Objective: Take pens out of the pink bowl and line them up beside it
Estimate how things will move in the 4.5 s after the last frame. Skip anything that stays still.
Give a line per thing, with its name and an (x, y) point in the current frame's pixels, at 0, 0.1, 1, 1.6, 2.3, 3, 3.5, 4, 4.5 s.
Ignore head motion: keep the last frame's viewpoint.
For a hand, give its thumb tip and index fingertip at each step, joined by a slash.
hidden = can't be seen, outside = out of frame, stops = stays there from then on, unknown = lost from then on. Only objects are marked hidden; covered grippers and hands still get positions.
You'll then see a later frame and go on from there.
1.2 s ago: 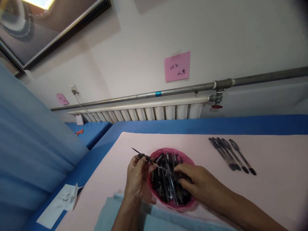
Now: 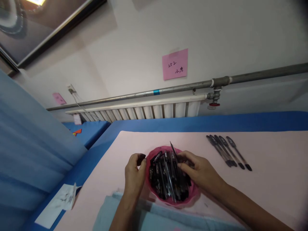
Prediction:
black pen with clear barrel: (176, 158) (177, 158) (178, 155) (162, 168) (161, 170) (166, 172) (161, 170) (157, 171) (157, 171)
left hand: (145, 158)/(146, 157) (146, 161)/(148, 159) (153, 178)/(157, 172) (149, 156)/(147, 153) (155, 161)/(154, 162) (164, 166)/(162, 166) (154, 158)/(151, 159) stops
right hand: (180, 163)/(175, 160) (181, 161)/(176, 159) (180, 160)/(176, 157) (174, 181)/(167, 179) (175, 183)/(167, 181) (174, 181)/(177, 178) (193, 158)/(189, 160) (189, 169)/(184, 171) (194, 174)/(187, 175)

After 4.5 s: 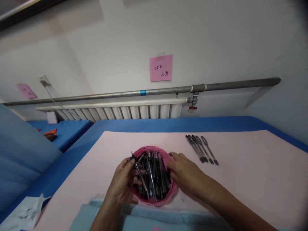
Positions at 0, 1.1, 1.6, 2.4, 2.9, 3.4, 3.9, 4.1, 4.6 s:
black pen with clear barrel: (139, 171) (140, 168) (136, 163) (138, 164) stops
left hand: (137, 159)/(134, 160) (140, 162)/(138, 159) (134, 156)/(132, 154) (136, 157)/(134, 156) (138, 157)/(136, 157) (137, 157)/(135, 157) (138, 158)/(136, 157) (139, 159)/(137, 157) (143, 161)/(144, 160)
right hand: (174, 171)/(168, 172) (168, 176)/(166, 180) (154, 174)/(154, 175) (154, 175)/(153, 176) (154, 173)/(154, 175) (154, 175)/(148, 171) (154, 177)/(147, 173) (154, 177)/(146, 171) (152, 177)/(148, 174)

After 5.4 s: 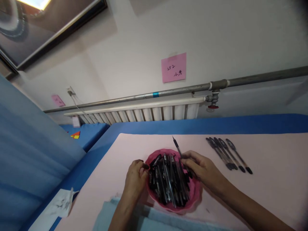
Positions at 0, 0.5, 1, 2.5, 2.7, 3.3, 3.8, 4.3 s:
black pen with clear barrel: (180, 153) (178, 154) (177, 156) (173, 157) (173, 157) (173, 157) (163, 172) (165, 169)
left hand: (145, 169)/(149, 168) (149, 166)/(151, 162) (150, 165)/(152, 162) (150, 171)/(153, 172) (147, 174)/(151, 174) (150, 171)/(153, 170) (150, 159)/(150, 157) (149, 163)/(147, 163)
right hand: (182, 159)/(181, 161) (180, 161)/(180, 162) (179, 162)/(179, 163) (177, 166)/(175, 166) (177, 166)/(175, 166) (177, 166)/(176, 167) (174, 182)/(170, 183) (175, 175)/(169, 175)

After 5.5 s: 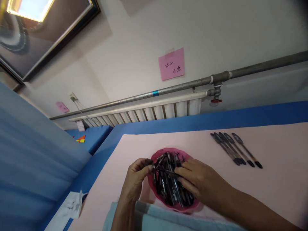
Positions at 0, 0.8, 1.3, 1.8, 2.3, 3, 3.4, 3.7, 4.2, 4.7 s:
black pen with clear barrel: (167, 171) (167, 173) (166, 173) (166, 171) (166, 169) (171, 163) (162, 168) (162, 168) (182, 150) hidden
left hand: (153, 166)/(153, 162) (155, 160)/(156, 160) (156, 161)/(155, 163) (155, 159)/(156, 161) (154, 159)/(157, 161) (159, 176)/(163, 166) (147, 159)/(144, 156) (149, 159)/(145, 156) (157, 162)/(154, 157) (156, 162)/(155, 160)
right hand: (180, 176)/(175, 177) (176, 180)/(171, 181) (176, 179)/(171, 181) (176, 178)/(171, 182) (176, 176)/(174, 180) (178, 169)/(175, 172) (176, 179)/(173, 184) (176, 179)/(174, 184) (191, 160)/(188, 162) unknown

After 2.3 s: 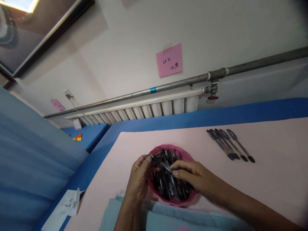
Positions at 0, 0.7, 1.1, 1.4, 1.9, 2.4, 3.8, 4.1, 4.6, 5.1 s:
black pen with clear barrel: (163, 165) (168, 159) (159, 164) (159, 164) (179, 146) hidden (216, 146) stops
clear pen barrel: hidden hidden hidden hidden hidden hidden hidden (159, 155) (160, 152) (144, 148)
left hand: (151, 156)/(154, 158) (156, 172)/(160, 163) (145, 156)/(141, 153) (146, 156)/(143, 153) (154, 158)/(152, 154) (153, 159)/(153, 157) (167, 168)/(167, 163) (166, 166)/(165, 156) (161, 162)/(160, 152) (150, 156)/(146, 150)
right hand: (172, 171)/(170, 175) (175, 165)/(172, 167) (173, 175)/(170, 179) (173, 175)/(171, 180) (188, 155)/(185, 158) unknown

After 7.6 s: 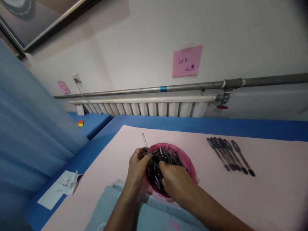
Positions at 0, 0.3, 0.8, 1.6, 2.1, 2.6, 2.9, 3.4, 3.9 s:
clear pen barrel: (146, 145) (153, 150) (155, 149) (174, 157) (175, 157) (150, 149) (148, 149) (152, 150) (160, 153)
left hand: (152, 153)/(151, 150) (158, 159)/(157, 157) (159, 161)/(158, 158) (168, 170)/(171, 165) (171, 171)/(173, 166) (154, 154)/(152, 151) (153, 154)/(151, 151) (157, 157)/(155, 154) (162, 164)/(162, 160)
right hand: (168, 177)/(162, 170) (169, 167)/(164, 160) (168, 168)/(163, 165) (190, 140)/(190, 143) (184, 146)/(182, 147) (185, 148)/(181, 151) (186, 157)/(181, 161) (179, 164)/(174, 162) (180, 153)/(175, 149)

